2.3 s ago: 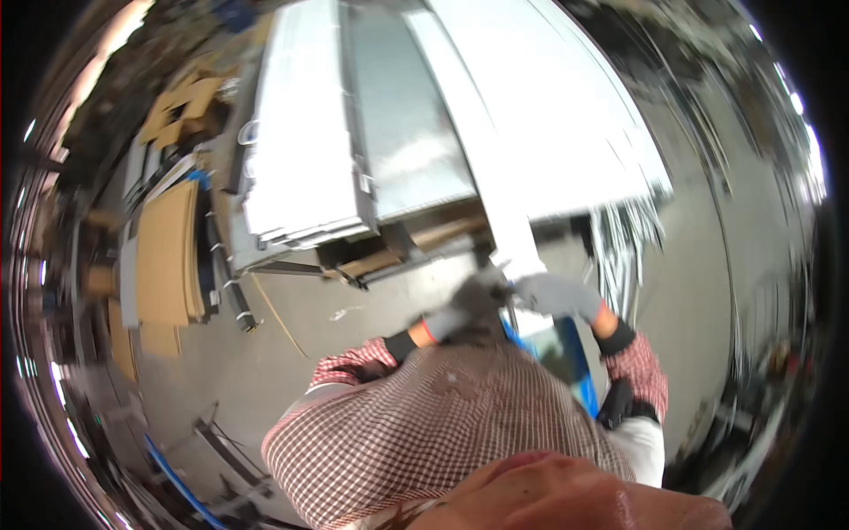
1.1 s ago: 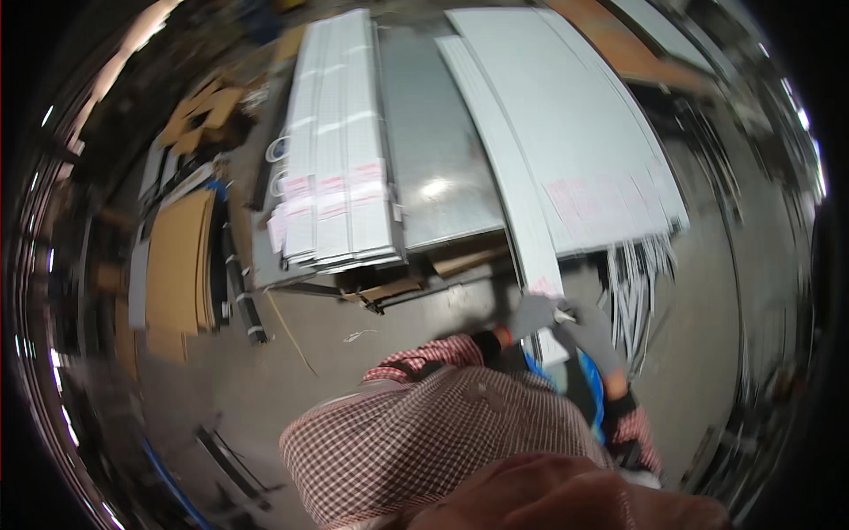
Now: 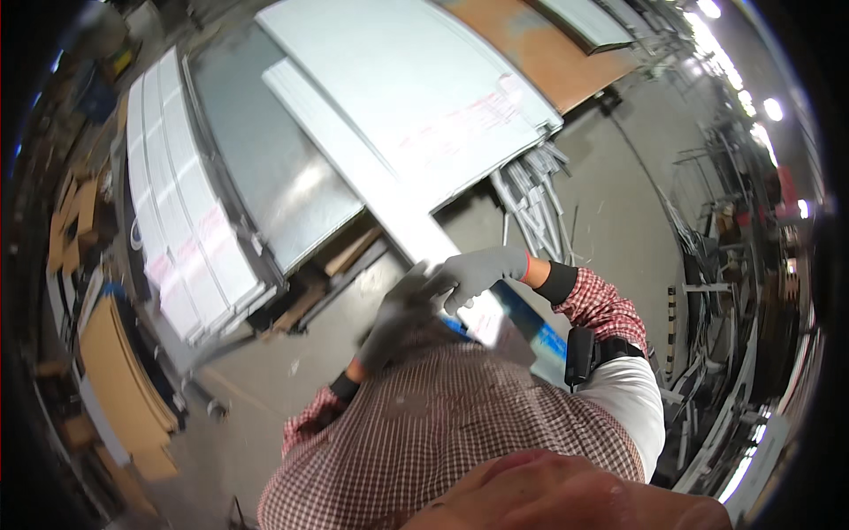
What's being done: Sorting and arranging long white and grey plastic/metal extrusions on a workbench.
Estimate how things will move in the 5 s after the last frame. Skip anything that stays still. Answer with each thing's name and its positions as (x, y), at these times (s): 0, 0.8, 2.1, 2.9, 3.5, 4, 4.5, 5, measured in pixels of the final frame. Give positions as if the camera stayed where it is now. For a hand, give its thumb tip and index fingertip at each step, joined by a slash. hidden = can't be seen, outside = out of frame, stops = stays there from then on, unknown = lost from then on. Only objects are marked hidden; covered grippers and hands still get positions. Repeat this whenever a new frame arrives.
bundle of long white extrusion strips: (391, 201) (401, 195) (313, 309) (354, 307) (394, 347) (442, 353) (405, 412) (405, 412)
roll of tape: (435, 276) (384, 286) (370, 311) (345, 311) (398, 281) (447, 305) (428, 288) (410, 272)
left hand: (437, 298)/(423, 268) (396, 286)/(400, 277) (382, 322)/(360, 278) (363, 317)/(371, 306) (406, 302)/(400, 281) (436, 338)/(398, 306) (372, 389)/(363, 337) (406, 322)/(405, 314)
right hand: (452, 311)/(426, 297) (425, 275)/(427, 239) (385, 328)/(356, 318) (385, 307)/(386, 255) (406, 286)/(405, 278) (443, 320)/(445, 318) (392, 393)/(368, 384) (400, 284)/(399, 271)

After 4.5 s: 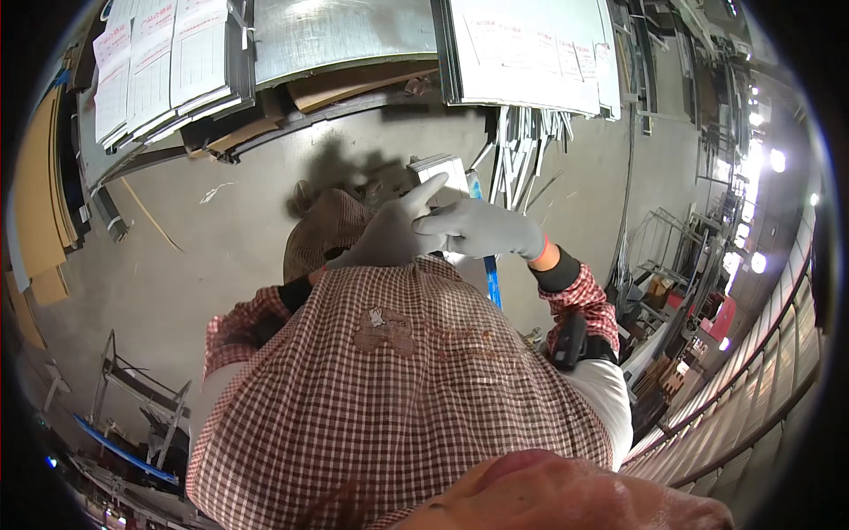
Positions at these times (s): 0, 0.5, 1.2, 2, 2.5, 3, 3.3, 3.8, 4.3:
bundle of long white extrusion strips: (467, 269) (467, 269) (449, 253) (451, 244) (351, 42) (183, 47) stops
bundle of long white extrusion strips: (470, 33) (470, 33) (470, 33) (470, 33) (470, 33) (501, 5) outside (486, 3) (487, 86)
roll of tape: (477, 164) (468, 144) (449, 165) (511, 162) (522, 220) (519, 180) (506, 179) (527, 59) (532, 126)
left hand: (435, 235)/(441, 181) (416, 189)/(411, 182) (443, 182)/(440, 160) (440, 239)/(460, 231) (377, 103)/(377, 94) (451, 74)/(426, 55) (450, 62)/(410, 52) (453, 70)/(432, 56) (485, 166)/(470, 158)
right hand: (449, 244)/(419, 231) (455, 150)/(454, 139) (456, 190)/(452, 168) (509, 174)/(508, 173) (517, 221)/(515, 219) (513, 182)/(515, 173) (500, 185)/(503, 177) (513, 77)/(507, 72) (519, 150)/(513, 138)

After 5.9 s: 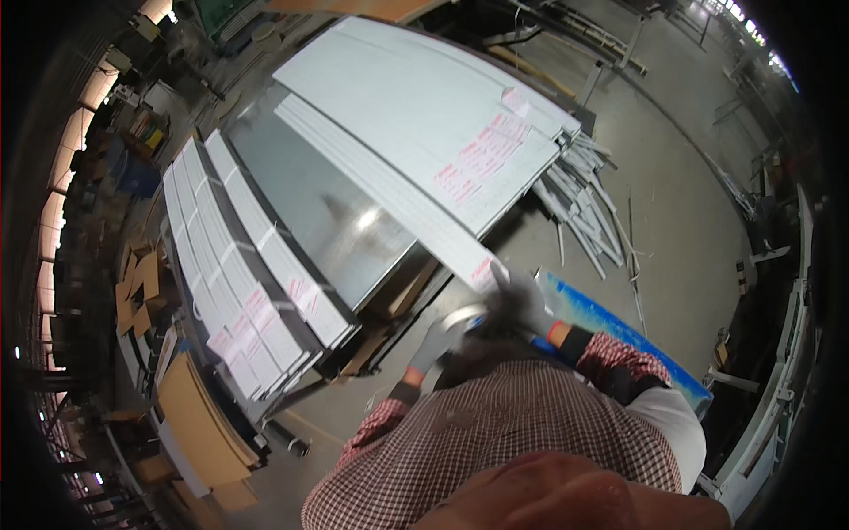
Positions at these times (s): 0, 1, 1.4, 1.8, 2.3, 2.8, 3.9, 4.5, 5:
bundle of long white extrusion strips: (387, 192) (389, 246) (463, 275) (450, 302) (430, 309) (399, 308) (396, 176) (395, 178) (381, 176)
roll of tape: (463, 319) (498, 268) (498, 279) (498, 295) (453, 354) (429, 307) (412, 159) (381, 176) (354, 191)
left hand: (467, 319)/(474, 312) (482, 298)/(480, 290) (492, 297)/(462, 276) (441, 358)/(441, 337) (467, 360)/(469, 348) (430, 340)/(428, 326) (383, 175)/(372, 167) (376, 184)/(381, 186) (356, 196)/(361, 187)
right hand: (488, 298)/(492, 268) (502, 274)/(502, 271) (518, 280)/(519, 279) (497, 314)/(487, 306) (466, 345)/(467, 306) (433, 336)/(435, 305) (403, 155)/(404, 153) (404, 169)/(403, 165) (374, 191)/(376, 154)

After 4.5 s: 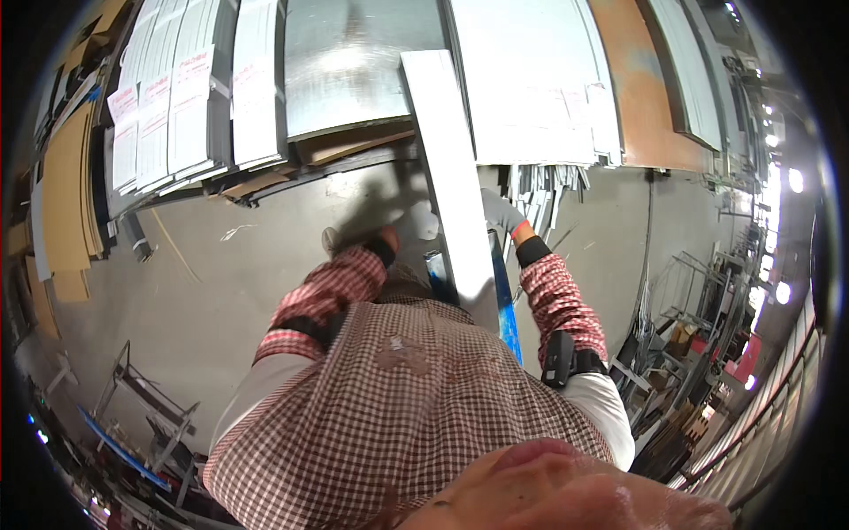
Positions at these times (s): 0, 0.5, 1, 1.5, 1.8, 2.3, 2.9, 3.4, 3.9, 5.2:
bundle of long white extrusion strips: (464, 232) (447, 221) (456, 249) (477, 283) (479, 291) (479, 291) (485, 344) (498, 344) (527, 385) (456, 498)
roll of tape: (457, 230) (415, 234) (472, 213) (495, 238) (486, 213) (475, 205) (479, 257) (507, 232) (484, 373) hidden
left hand: (437, 228)/(438, 229) (420, 244)/(426, 232) (470, 230)/(464, 202) (462, 260)/(445, 228) (448, 237)/(431, 204) (442, 239)/(444, 225) (463, 280)/(470, 272) (451, 264)/(447, 251) (450, 311)/(490, 307) (443, 410)/(452, 392)
right hand: (463, 211)/(459, 201) (435, 238)/(456, 196) (477, 212)/(476, 205) (492, 240)/(480, 236) (491, 226)/(475, 213) (465, 224)/(460, 218) (459, 288)/(467, 256) (458, 245)/(455, 239) (501, 367)/(490, 356) (431, 390)/(425, 367)

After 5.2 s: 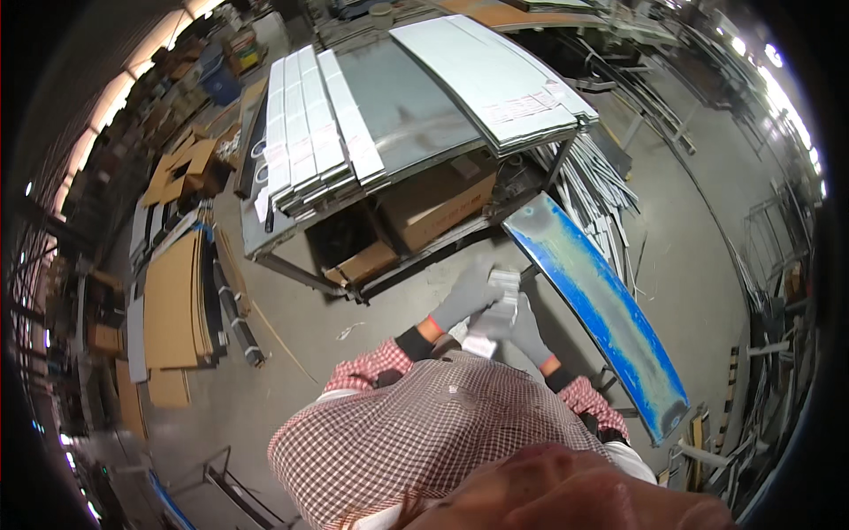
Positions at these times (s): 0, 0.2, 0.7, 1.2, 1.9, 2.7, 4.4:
bundle of long white extrusion strips: (488, 325) (587, 224) (577, 208) (421, 152) (330, 83) stops
bundle of long white extrusion strips: (451, 82) (451, 82) (451, 82) (451, 82) (435, 95) (470, 152) (458, 91)
roll of tape: hidden hidden hidden hidden (578, 231) (552, 248) (536, 135)
left hand: (505, 309)/(516, 290) (563, 381)/(576, 370) (573, 263)/(588, 252) (403, 124)/(392, 111) (482, 176)/(478, 181) (492, 230)/(476, 207) (518, 144)/(518, 144)
right hand: (499, 311)/(493, 295) (570, 293)/(566, 282) (682, 390)/(680, 389) (469, 285)/(467, 282) (575, 222)/(573, 227) (535, 253)/(546, 245) (515, 147)/(518, 138)

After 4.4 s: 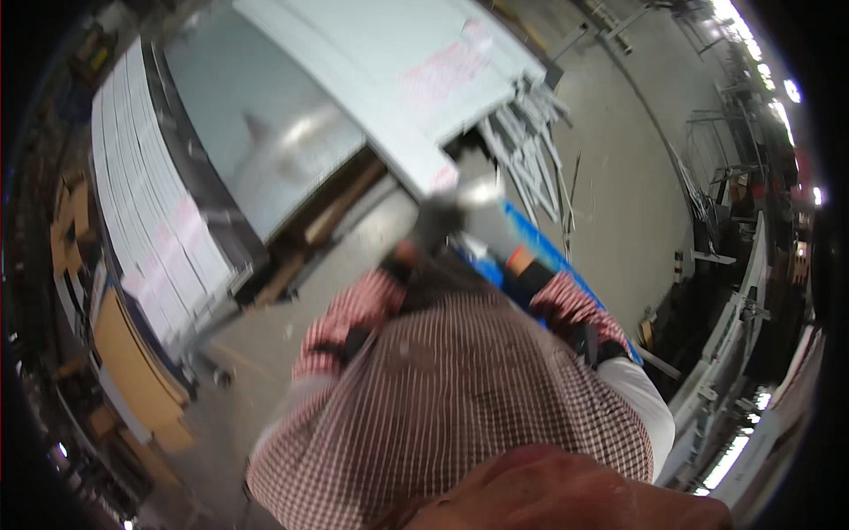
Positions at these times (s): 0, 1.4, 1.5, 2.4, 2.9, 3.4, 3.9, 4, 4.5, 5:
bundle of long white extrusion strips: (358, 95) (358, 95) (358, 95) (386, 206) (409, 184) (419, 238) (427, 239) (425, 230) (435, 244) (433, 227)
roll of tape: (478, 195) (455, 202) (452, 204) (421, 218) (441, 184) (434, 237) (402, 248) (398, 250) (427, 223) (443, 190)
left hand: (458, 213)/(455, 208) (399, 245)/(401, 233) (416, 229)/(420, 227) (433, 229)/(426, 210) (416, 188)/(399, 192) (401, 274)/(393, 240) (424, 259)/(427, 255) (408, 258)/(414, 249) (438, 234)/(429, 220) (434, 225)/(415, 215)
right hand: (455, 226)/(457, 207) (457, 204)/(451, 199) (439, 218)/(434, 213) (430, 226)/(425, 221) (437, 188)/(437, 183) (443, 245)/(423, 240) (425, 225)/(445, 188) (423, 260)/(436, 214) (433, 243)/(423, 226) (441, 198)/(441, 195)

